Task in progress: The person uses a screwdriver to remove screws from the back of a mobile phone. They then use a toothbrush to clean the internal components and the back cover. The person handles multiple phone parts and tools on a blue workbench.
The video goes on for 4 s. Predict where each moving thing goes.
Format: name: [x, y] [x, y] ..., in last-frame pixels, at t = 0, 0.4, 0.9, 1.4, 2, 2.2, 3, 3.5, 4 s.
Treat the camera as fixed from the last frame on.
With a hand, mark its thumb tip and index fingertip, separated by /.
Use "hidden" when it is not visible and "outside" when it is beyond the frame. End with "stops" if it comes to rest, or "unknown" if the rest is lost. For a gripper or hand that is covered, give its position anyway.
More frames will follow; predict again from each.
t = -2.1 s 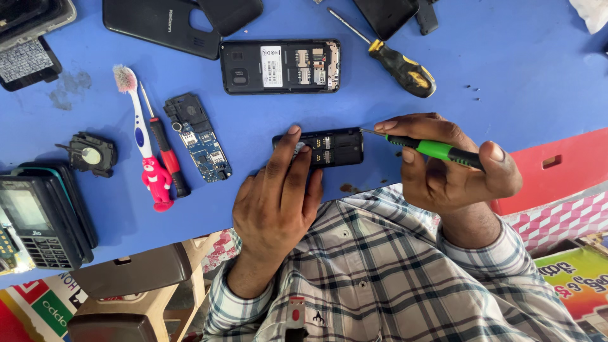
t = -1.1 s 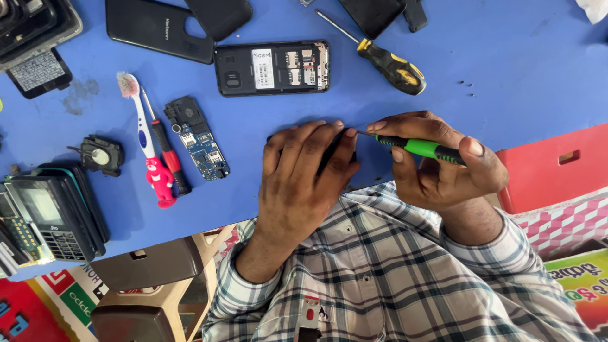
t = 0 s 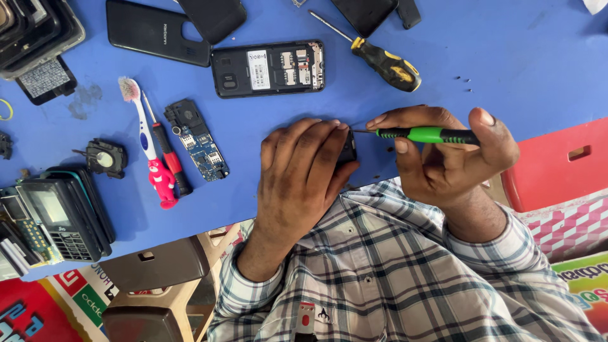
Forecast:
green and black screwdriver: [422, 135] [418, 135] [374, 154] [366, 152] [356, 150] [346, 148] [357, 148] [357, 148] [364, 140]
small black phone with open back: [314, 150] [314, 150] [312, 154] [311, 158] [304, 160] [303, 161] [306, 162] [310, 161] [305, 158]
left hand: [359, 167]/[341, 129] [357, 167]/[341, 126] [355, 168]/[340, 128] [345, 170]/[331, 137] [286, 160]/[279, 137] [281, 155]/[277, 136] [282, 161]/[277, 137] [289, 165]/[289, 143] [285, 158]/[267, 129]
right hand: [401, 130]/[427, 113] [395, 129]/[426, 107] [373, 146]/[368, 151] [355, 154]/[356, 154] [337, 161]/[349, 141] [352, 140]/[350, 139] [345, 151]/[356, 140] [362, 148]/[368, 144] [354, 143]/[356, 137]

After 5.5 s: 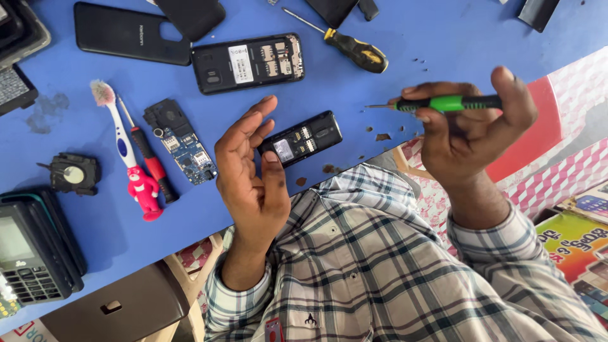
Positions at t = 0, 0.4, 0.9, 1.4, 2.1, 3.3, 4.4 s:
green and black screwdriver: [442, 104] [439, 115] [443, 117] [394, 118] [390, 115] [387, 119] [345, 106]
small black phone with open back: [301, 140] [303, 138] [302, 138] [290, 147] [291, 143] stops
left hand: [266, 151]/[255, 119] [270, 147]/[260, 119] [290, 144]/[283, 123] [322, 156]/[293, 136] [305, 145]/[293, 142] [303, 146]/[296, 144] [294, 169]/[264, 144]
right hand: [422, 104]/[496, 71] [428, 111]/[475, 96] [428, 115]/[484, 95] [382, 125]/[430, 78] [377, 121]/[426, 76] [371, 121]/[375, 110] [336, 116]/[368, 72]

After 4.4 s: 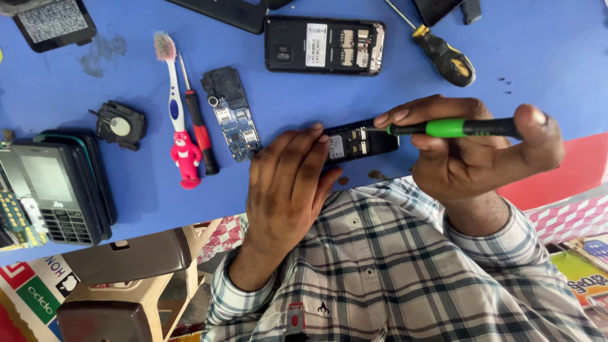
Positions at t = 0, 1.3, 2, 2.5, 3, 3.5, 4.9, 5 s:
green and black screwdriver: [444, 127] [410, 125] [404, 126] [406, 124] [409, 121] [405, 129] [382, 140] [373, 143]
right hand: [421, 132]/[498, 102] [400, 129]/[449, 104] [397, 134]/[420, 107] [399, 133]/[444, 107] [403, 125]/[463, 104] [396, 143]/[401, 116] [352, 162]/[391, 132] [352, 163]/[382, 144]

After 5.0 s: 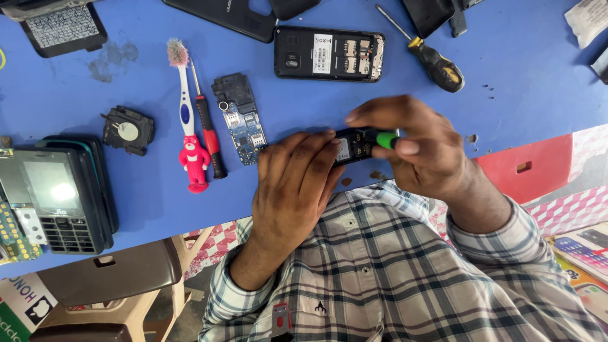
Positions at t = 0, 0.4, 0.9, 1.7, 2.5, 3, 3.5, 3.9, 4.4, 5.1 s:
green and black screwdriver: [385, 140] [379, 141] hidden hidden [399, 124] [388, 131] [401, 142] [405, 140] [411, 137] outside
small black phone with open back: [351, 145] [352, 146] [358, 151] [349, 155] [357, 140] [352, 144] [364, 146] [365, 149] [363, 140] [362, 136]
left hand: [342, 165]/[333, 141] [343, 166]/[332, 142] [348, 170]/[339, 148] [351, 169]/[342, 152] [346, 164]/[337, 144] [345, 164]/[334, 147] [355, 161]/[346, 145] [355, 163]/[347, 148] [351, 161]/[345, 146] [361, 165]/[343, 139]
right hand: [361, 161]/[399, 137] [367, 140]/[384, 140] [364, 153]/[401, 150] [380, 139]/[393, 126] [380, 119]/[414, 108] [367, 116]/[390, 109] [379, 140]/[391, 145] [377, 144]/[408, 140] [380, 133]/[432, 126] [606, 154]/outside

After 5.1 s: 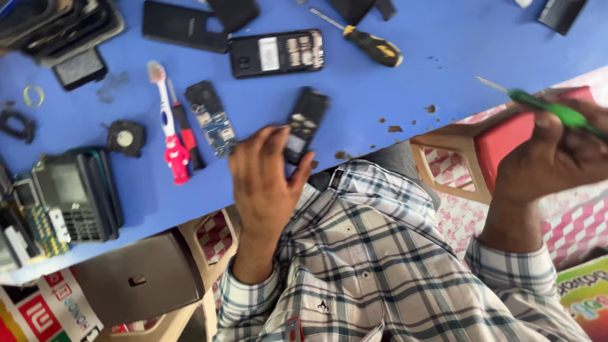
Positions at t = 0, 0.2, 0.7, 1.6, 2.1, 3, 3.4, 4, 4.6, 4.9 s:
green and black screwdriver: [561, 112] [527, 45] [511, 4] [489, 58] [485, 52] [492, 54] [493, 59] [486, 57] [377, 76] [357, 76]
small black phone with open back: [303, 125] [299, 129] [303, 139] [312, 137] [311, 137] stops
left hand: [312, 153]/[282, 128] [325, 163]/[284, 140] [327, 177]/[301, 155] [320, 159]/[305, 141] [318, 149]/[302, 140] [318, 149]/[302, 139] [317, 149]/[301, 139] [315, 151]/[301, 139] [321, 125]/[294, 97] [303, 106]/[279, 80]
right hand: [549, 103]/[573, 104] [530, 51]/[556, 51] [509, 26]/[522, 11] [496, 71]/[491, 50] [494, 59]/[484, 49] [514, 60]/[493, 48] [509, 64]/[491, 54] [504, 66]/[485, 54] [369, 84]/[353, 80] [343, 84]/[330, 80]

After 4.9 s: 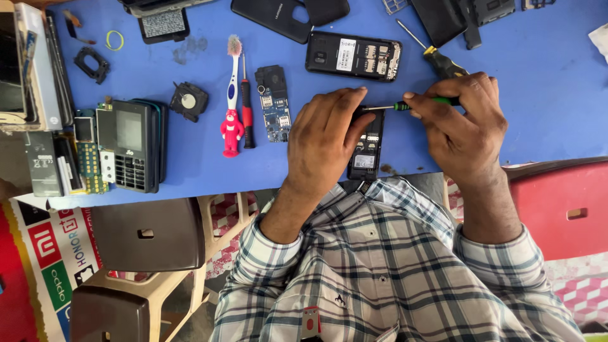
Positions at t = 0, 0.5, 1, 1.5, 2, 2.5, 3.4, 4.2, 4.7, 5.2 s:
green and black screwdriver: [437, 102] [430, 101] [443, 98] [466, 79] [582, 86] [578, 109] hidden [588, 106] stops
left hand: [373, 117]/[361, 87] [364, 115]/[358, 103] [345, 121]/[339, 111] [335, 134]/[328, 128] [307, 158]/[299, 153] [302, 166]/[291, 155] [308, 158]/[293, 143] [303, 153]/[291, 142] [305, 151]/[294, 140] [308, 151]/[296, 138]
right hand: [418, 106]/[410, 99] [415, 105]/[403, 96] [425, 98]/[422, 91] [464, 83]/[469, 73] [575, 93]/[580, 76] [566, 119]/[582, 100] [542, 28]/outside outside outside outside

